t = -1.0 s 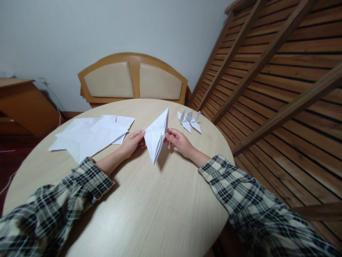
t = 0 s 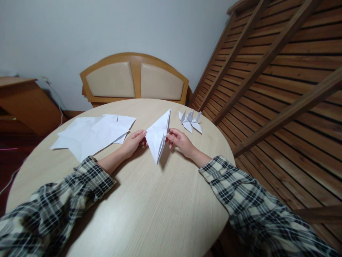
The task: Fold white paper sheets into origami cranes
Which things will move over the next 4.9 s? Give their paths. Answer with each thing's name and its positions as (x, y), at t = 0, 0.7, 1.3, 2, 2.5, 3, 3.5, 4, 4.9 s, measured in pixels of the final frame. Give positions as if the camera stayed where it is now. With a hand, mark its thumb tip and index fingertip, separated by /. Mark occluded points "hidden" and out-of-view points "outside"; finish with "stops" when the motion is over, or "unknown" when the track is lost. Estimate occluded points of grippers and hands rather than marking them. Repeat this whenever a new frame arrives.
partly folded white origami paper: (158, 136) (164, 139) (165, 143) (156, 144) (156, 152) (150, 150) (149, 150) (152, 148) (155, 138)
left hand: (148, 133)/(147, 138) (152, 136)/(152, 144) (154, 138)/(153, 145) (149, 130)/(152, 140) (150, 134)/(148, 142) (148, 133)/(144, 140) (145, 131)/(142, 138) (147, 132)/(146, 137) (147, 131)/(145, 137)
right hand: (166, 135)/(165, 135) (167, 140)/(165, 135) (164, 142)/(163, 141) (164, 141)/(155, 131) (162, 145)/(153, 144) (166, 147)/(155, 150) (164, 147)/(153, 145) (168, 143)/(157, 142) (171, 132)/(165, 128)

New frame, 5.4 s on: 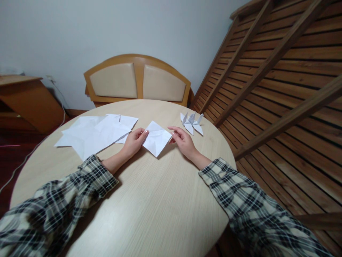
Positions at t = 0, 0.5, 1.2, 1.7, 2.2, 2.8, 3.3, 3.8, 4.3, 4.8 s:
partly folded white origami paper: (157, 138) (157, 140) (159, 139) (161, 142) (161, 142) (161, 142) (161, 142) (162, 142) stops
left hand: (149, 132)/(147, 138) (150, 132)/(148, 138) (148, 133)/(148, 128) (156, 147)/(158, 145) stops
right hand: (171, 133)/(168, 128) (169, 138)/(165, 127) (172, 142)/(163, 138) (169, 146)/(163, 143) (169, 146)/(165, 144) (169, 147)/(163, 145) (168, 148)/(162, 142) (171, 146)/(171, 147) (172, 145)/(170, 146) (170, 143)/(171, 145)

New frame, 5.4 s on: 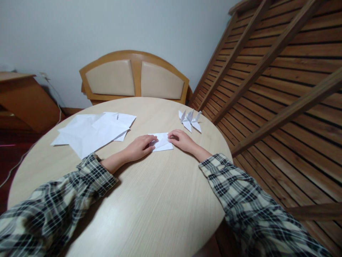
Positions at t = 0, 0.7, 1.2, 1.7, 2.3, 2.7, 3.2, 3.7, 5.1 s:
left hand: (154, 147)/(158, 141) (157, 149)/(161, 144) (156, 146)/(163, 143) (148, 147)/(158, 139) (155, 145)/(157, 144) (155, 144)/(156, 145) (154, 144)/(153, 145) (153, 142)/(151, 144) (154, 143)/(151, 142)
right hand: (170, 140)/(168, 139) (168, 141)/(165, 139) (165, 143)/(162, 142) (167, 143)/(162, 141) (166, 143)/(162, 142) (166, 144)/(161, 144) (164, 143)/(161, 147) (164, 148)/(161, 145) (167, 153)/(161, 149)

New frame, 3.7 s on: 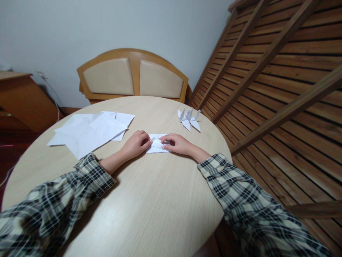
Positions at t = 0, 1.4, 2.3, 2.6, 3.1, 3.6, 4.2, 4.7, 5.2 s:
left hand: (152, 141)/(149, 144) (152, 143)/(150, 141) (151, 142)/(153, 138) (152, 144)/(155, 140) (155, 145)/(152, 141) (158, 151)/(151, 145) (158, 152)/(152, 145) (157, 155)/(152, 145) (158, 155)/(154, 145)
right hand: (163, 147)/(160, 145) (166, 152)/(159, 148) (163, 147)/(159, 147) (164, 143)/(159, 131) (163, 142)/(159, 132) (166, 139)/(161, 132) (168, 141)/(162, 134) (171, 142)/(163, 137) (170, 143)/(166, 143)

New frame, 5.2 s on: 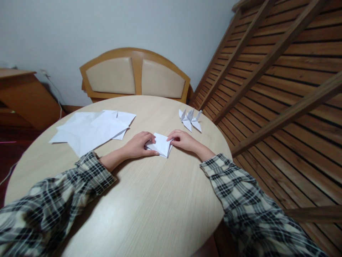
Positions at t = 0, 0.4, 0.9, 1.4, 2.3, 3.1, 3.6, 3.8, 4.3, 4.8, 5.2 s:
left hand: (158, 155)/(155, 144) (159, 152)/(155, 144) (158, 149)/(155, 143) (151, 143)/(153, 142) (153, 138)/(151, 142) (151, 136)/(156, 137) (155, 141)/(156, 140) (155, 142)/(155, 139) (152, 143)/(154, 139) (151, 138)/(151, 142) (151, 137)/(148, 143)
right hand: (171, 142)/(167, 143) (169, 142)/(167, 143) (168, 140)/(170, 142) (167, 140)/(168, 142) (166, 139)/(167, 143) (169, 137)/(170, 140) (167, 138)/(167, 142) (167, 138)/(168, 142) (166, 138)/(169, 142) (164, 138)/(167, 142) (167, 137)/(161, 136)

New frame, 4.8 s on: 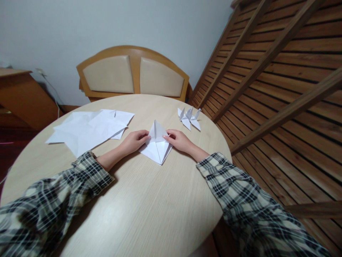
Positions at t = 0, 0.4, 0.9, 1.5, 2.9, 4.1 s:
partly folded white origami paper: (157, 143) (156, 143) (155, 145) (154, 145) (154, 150) (159, 140)
left hand: (150, 137)/(150, 141) (150, 136)/(147, 142) (150, 136)/(148, 141) (150, 136)/(148, 141) (152, 138)/(148, 145) (151, 147)/(158, 139)
right hand: (163, 136)/(166, 141) (165, 136)/(160, 135) (163, 140)/(158, 136) (161, 140)/(158, 137) (158, 138)/(167, 143) (163, 132)/(166, 143)

